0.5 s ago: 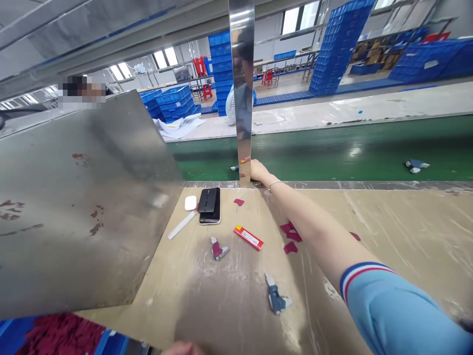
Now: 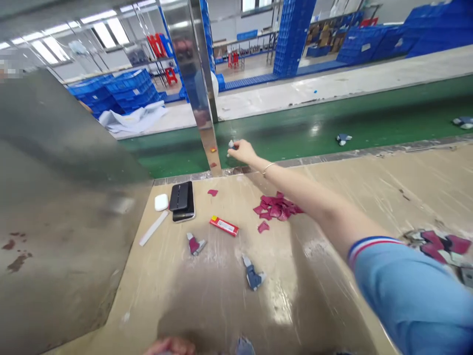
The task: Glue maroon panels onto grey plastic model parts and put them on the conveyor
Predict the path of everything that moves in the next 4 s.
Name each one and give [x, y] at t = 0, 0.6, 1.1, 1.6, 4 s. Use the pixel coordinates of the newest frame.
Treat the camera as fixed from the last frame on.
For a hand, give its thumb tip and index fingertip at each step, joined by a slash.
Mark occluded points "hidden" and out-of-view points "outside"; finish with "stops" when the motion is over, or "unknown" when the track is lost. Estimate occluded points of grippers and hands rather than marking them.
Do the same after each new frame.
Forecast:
clear glue bottle with needle tip: hidden [209, 306] [208, 300] [209, 302] [363, 326]
grey plastic model part: [233, 146] [255, 262] stops
grey plastic model part: [344, 139] [344, 139] [309, 147] [282, 249] [263, 249]
right hand: [221, 155]/[224, 150] [280, 160]/[282, 153] [292, 148]/[295, 147] [274, 267]/[261, 253] unknown

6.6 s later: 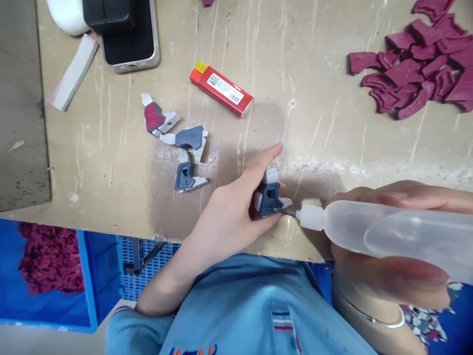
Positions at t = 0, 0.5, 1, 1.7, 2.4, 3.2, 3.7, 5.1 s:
clear glue bottle with needle tip: hidden [417, 236] [418, 216] outside stops
maroon panel: hidden hidden hidden hidden [306, 208] [274, 200] [274, 204] [269, 198]
left hand: [281, 212]/[284, 147] [285, 211]/[284, 148] [284, 213]/[284, 150] [275, 210]/[273, 169] [290, 211]/[276, 159] [280, 210]/[274, 154] [291, 229]/[280, 151] [290, 212]/[268, 181]

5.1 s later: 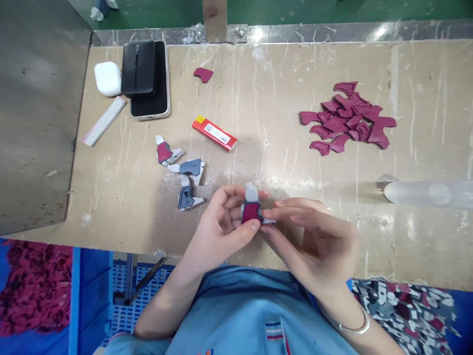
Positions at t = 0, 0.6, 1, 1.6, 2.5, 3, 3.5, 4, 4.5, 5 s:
grey plastic model part: [252, 208] [271, 214] [270, 209] [279, 223] [297, 266] [291, 279] [288, 282] [287, 263] [279, 222] [259, 227]
maroon panel: [251, 213] [263, 224] [266, 217] [278, 231] [297, 255] [291, 267] [290, 268] [286, 254] [279, 227] [258, 232]
left hand: [266, 223]/[250, 200] [268, 229]/[246, 206] [268, 224]/[241, 207] [284, 255]/[270, 220] [294, 277]/[278, 255] [288, 288]/[273, 275] [297, 299]/[266, 286] [280, 287]/[284, 229] [272, 226]/[253, 207] [276, 246]/[267, 221]
right hand: [263, 225]/[280, 227] [264, 220]/[300, 201] [266, 218]/[303, 204] [276, 214]/[296, 199] [284, 270]/[297, 261] [290, 279]/[290, 270] [290, 287]/[286, 274] [290, 262]/[287, 257] [288, 252]/[294, 211] [269, 239]/[257, 235]

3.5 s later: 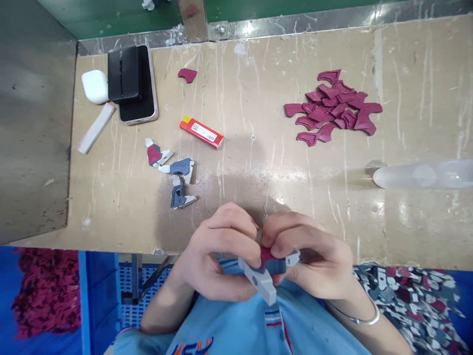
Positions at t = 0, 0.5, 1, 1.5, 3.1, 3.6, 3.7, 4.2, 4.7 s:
clear glue bottle with needle tip: [423, 176] [423, 176] [423, 176] [423, 176] [423, 176] [423, 176] [423, 176] [423, 176] [424, 163]
grey plastic model part: [180, 196] [180, 196] [180, 196] [180, 196] [179, 193] [194, 205] [196, 207] [209, 217] [258, 214]
grey plastic model part: [269, 269] [267, 251] [260, 214] [246, 221] [272, 208] [427, 232] [428, 228] outside outside
maroon panel: [267, 255] [262, 242] [257, 218] [243, 226] [273, 214] [424, 236] [423, 232] outside outside
left hand: [280, 285]/[250, 275] [259, 273]/[266, 220] [255, 218]/[237, 201] [263, 237]/[253, 214] [182, 211]/[174, 196] unknown
right hand: [271, 273]/[269, 262] [273, 250]/[269, 246] [271, 241]/[273, 202] [256, 231]/[244, 228] [286, 208]/[309, 195] outside outside outside outside/[421, 163]

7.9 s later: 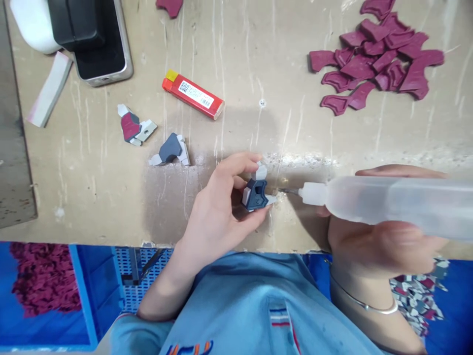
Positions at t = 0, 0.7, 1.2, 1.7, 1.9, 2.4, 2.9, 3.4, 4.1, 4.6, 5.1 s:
grey plastic model part: [256, 194] [253, 187] [253, 190] [253, 191] [253, 193] [251, 194] [248, 195] [248, 195] [251, 191] [251, 198] [277, 200]
maroon panel: [334, 104] [334, 104] [341, 124] [327, 137] [322, 160] [262, 190] [258, 190] [255, 190] [255, 197] [246, 201] [264, 215]
left hand: [263, 205]/[261, 174] [258, 198]/[248, 169] [258, 200]/[250, 167] [263, 202]/[256, 169] [262, 201]/[257, 169] [255, 202]/[260, 169] [255, 203]/[259, 169] [253, 203]/[260, 169] [259, 217]/[247, 184] [264, 211]/[242, 180] [273, 224]/[245, 147]

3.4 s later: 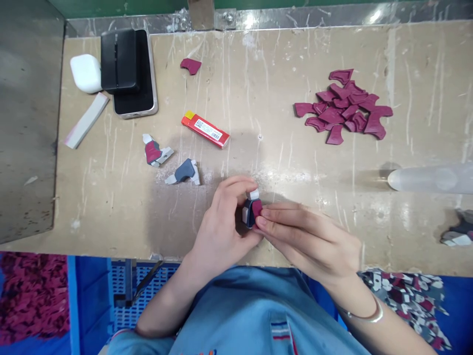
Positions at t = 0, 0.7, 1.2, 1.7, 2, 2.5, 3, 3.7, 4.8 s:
grey plastic model part: [250, 212] [253, 209] [253, 215] [274, 217] [280, 222] [274, 228] [291, 231] [308, 258] outside
maroon panel: [256, 208] [256, 214] [249, 217] [264, 229] [275, 232] [277, 237] [290, 246] [295, 238] outside
left hand: [254, 218]/[260, 190] [260, 231]/[251, 203] [264, 226]/[246, 200] [271, 237]/[252, 179] [276, 232]/[270, 224] [279, 232]/[268, 230] [270, 246]/[286, 229] [277, 246]/[295, 245] unknown
right hand: [262, 228]/[249, 222] [266, 221]/[259, 229] [262, 226]/[279, 221] [263, 222]/[266, 216] [274, 226]/[277, 222] [268, 235]/[273, 229] [293, 226]/[283, 229] [303, 261]/[297, 251] outside

